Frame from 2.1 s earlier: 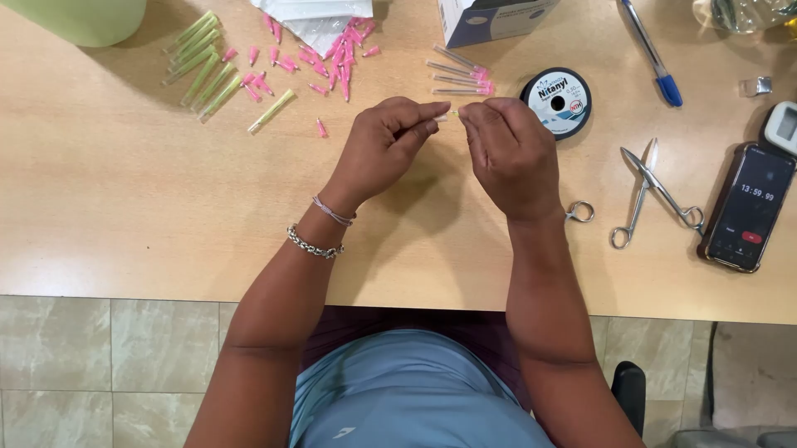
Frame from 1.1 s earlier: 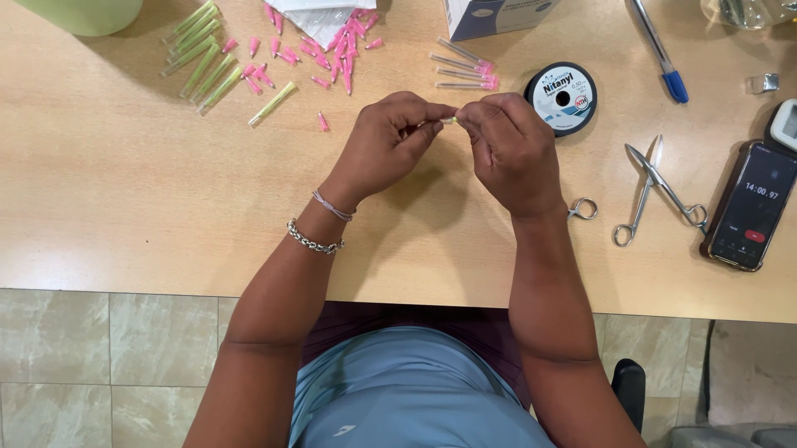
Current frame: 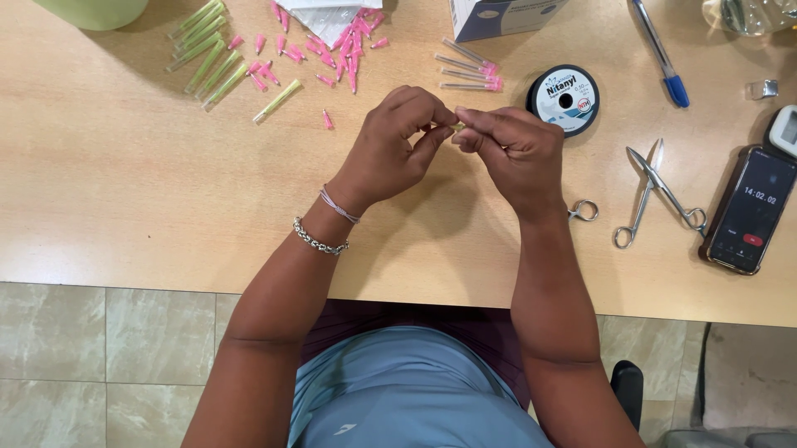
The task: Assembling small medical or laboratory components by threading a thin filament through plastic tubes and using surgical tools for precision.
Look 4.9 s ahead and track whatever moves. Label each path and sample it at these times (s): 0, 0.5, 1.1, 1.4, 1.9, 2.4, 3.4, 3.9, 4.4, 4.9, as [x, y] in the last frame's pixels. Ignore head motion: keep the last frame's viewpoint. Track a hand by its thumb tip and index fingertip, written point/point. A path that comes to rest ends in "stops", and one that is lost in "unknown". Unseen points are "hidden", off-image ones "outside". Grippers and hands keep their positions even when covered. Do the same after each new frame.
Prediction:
left hand: [446, 124]/[448, 128] [440, 116]/[457, 110] [452, 124]/[459, 117] [447, 124]/[456, 109] [444, 133]/[450, 132] [450, 135]/[451, 134] [447, 130]/[463, 115] [449, 122]/[457, 106] [450, 122]/[456, 105] [401, 89]/[404, 75]
right hand: [461, 128]/[462, 112] [482, 119]/[485, 100] [466, 118]/[466, 109] [459, 131]/[465, 101] [451, 136]/[458, 117] [462, 130]/[464, 123] [465, 118]/[475, 109] [467, 113]/[469, 111] [469, 112]/[472, 107] [485, 96]/[483, 87]

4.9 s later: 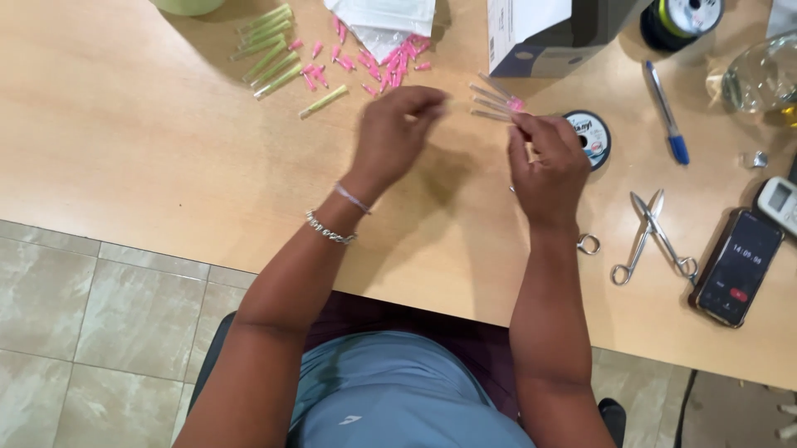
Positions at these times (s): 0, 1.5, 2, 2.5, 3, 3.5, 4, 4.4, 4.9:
clear tube with yellow filament: hidden [407, 171] [407, 171] [407, 171] [365, 193] [327, 143] [297, 104] stops
needle with pink hub: hidden [539, 124] [527, 135] [544, 125] [449, 184] [464, 165] [469, 162] [478, 162] [478, 162]
clear needle cap: [492, 116] [496, 110] [485, 136] [465, 150] [474, 114] stops
black Nitanyl filament spool: [585, 139] [585, 139] [585, 139] [585, 139] [585, 139] [585, 139] [585, 139] [582, 139] [592, 155]
left hand: [440, 108]/[445, 96] [470, 143]/[474, 136] [472, 144]/[490, 134] [462, 156]/[468, 115] [358, 163]/[347, 146] [289, 116]/[292, 123] [292, 88]/[287, 87] [339, 116]/[322, 113] [460, 170]/[455, 143]
right hand: [516, 124]/[516, 116] [501, 140]/[500, 138] [542, 124]/[547, 106] [549, 125]/[555, 121] [465, 183]/[464, 172] [478, 168]/[480, 164] [484, 168]/[484, 163] [530, 150]/[543, 132] [559, 197]/[653, 129]

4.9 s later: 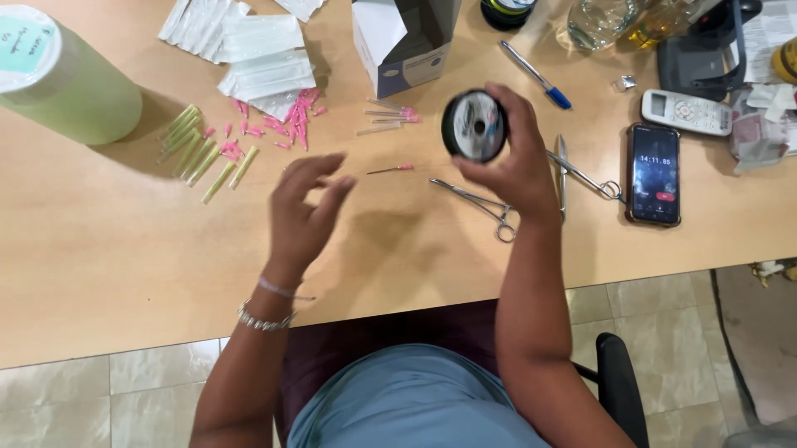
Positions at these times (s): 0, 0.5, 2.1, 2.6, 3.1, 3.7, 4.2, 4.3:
black Nitanyl filament spool: [476, 127] [483, 207] [473, 229] [474, 225] [447, 243] [504, 188] [486, 137] [486, 136]
left hand: [356, 176]/[343, 156] [449, 210]/[459, 196] unknown
right hand: [453, 168]/[492, 88] [460, 236]/[496, 178] [451, 194]/[444, 195] [451, 191]/[442, 195] [421, 213]/[423, 218] [488, 156]/[489, 154] [479, 96]/[490, 108] [479, 95]/[492, 106]

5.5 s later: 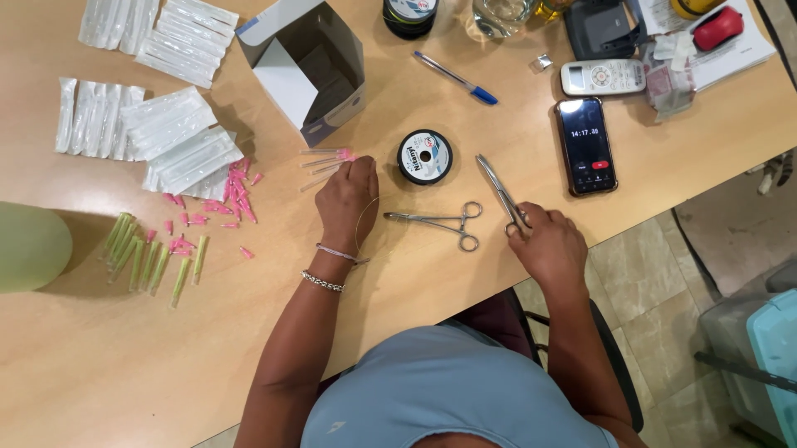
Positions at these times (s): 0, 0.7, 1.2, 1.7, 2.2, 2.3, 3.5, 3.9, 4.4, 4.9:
needle with pink hub: [341, 220] [341, 220] [341, 220] [341, 220] [341, 220] [341, 220] [302, 205] [283, 205] stops
steel scissors: [502, 194] [440, 198] [441, 198] [509, 172] [500, 190] stops
length of thin yellow filament: [366, 209] [361, 213] [356, 214] [353, 245] [399, 268] [403, 267] [333, 189] [324, 223] [315, 236] [314, 237]
left hand: [371, 165]/[369, 163] [367, 165]/[365, 164] [361, 165]/[360, 164] [330, 223]/[332, 215] [404, 266]/[406, 264] [405, 262]/[407, 263] [284, 203]/[282, 196] [265, 200]/[260, 190] [265, 202]/[265, 200] [269, 203]/[268, 200]
right hand: [513, 231]/[523, 209] [447, 206]/[447, 221] [429, 197]/[433, 198] [512, 209]/[526, 198] [404, 267]/[404, 258] [407, 266]/[407, 259] [334, 179]/[338, 183] [330, 203]/[329, 213] [330, 215]/[325, 226] [326, 217]/[321, 227]

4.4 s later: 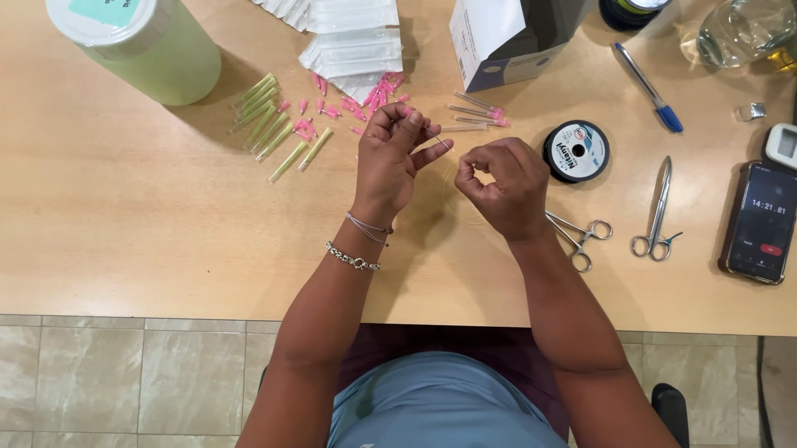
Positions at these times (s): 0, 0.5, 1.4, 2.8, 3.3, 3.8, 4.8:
needle with pink hub: [426, 128] [428, 130] [404, 117] [469, 175] stops
length of thin yellow filament: [451, 167] [449, 167] [442, 159] [467, 218] [467, 208] [458, 223] [506, 141]
left hand: [413, 114]/[412, 113] [417, 115]/[415, 114] [389, 104]/[386, 103] [473, 159]/[472, 152] [476, 167]/[481, 158] stops
right hand: [476, 153]/[470, 159] [470, 153]/[464, 159] [451, 159]/[464, 156] [483, 138]/[479, 137] [698, 101]/[679, 100] [487, 139]/[483, 137] [530, 113]/[529, 111]

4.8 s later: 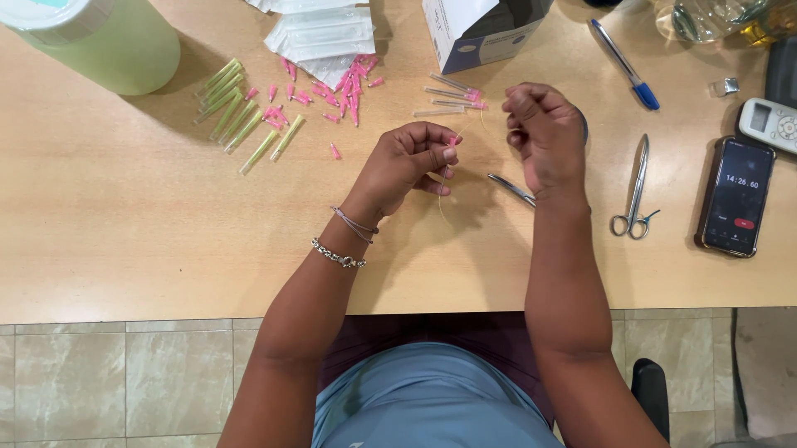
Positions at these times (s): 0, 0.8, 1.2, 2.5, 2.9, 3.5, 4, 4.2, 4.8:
needle with pink hub: [448, 159] [448, 160] [449, 166] [453, 146] [460, 147] [469, 133] [484, 141] [490, 154] [491, 154]
curved steel forceps: [519, 193] [519, 193] [519, 193] [519, 193] [532, 207] [522, 223] [487, 229] [473, 207] [475, 199]
length of thin yellow filament: [483, 124] [476, 123] [474, 125] [432, 88] [471, 72] [491, 82] stops
left hand: [454, 150]/[455, 141] [454, 152]/[454, 142] [457, 154]/[457, 144] [434, 130]/[429, 126] [442, 139]/[435, 135] [445, 138]/[437, 134] [459, 143]/[450, 144] [470, 154]/[459, 154] [475, 158]/[474, 156]
right hand: [507, 94]/[506, 92] [461, 130]/[464, 125] [470, 123]/[469, 124] [540, 205]/[548, 187] [551, 239]/[561, 211] [550, 266]/[559, 237] [459, 286]/[459, 252] [447, 260]/[449, 241] [442, 242]/[459, 246]

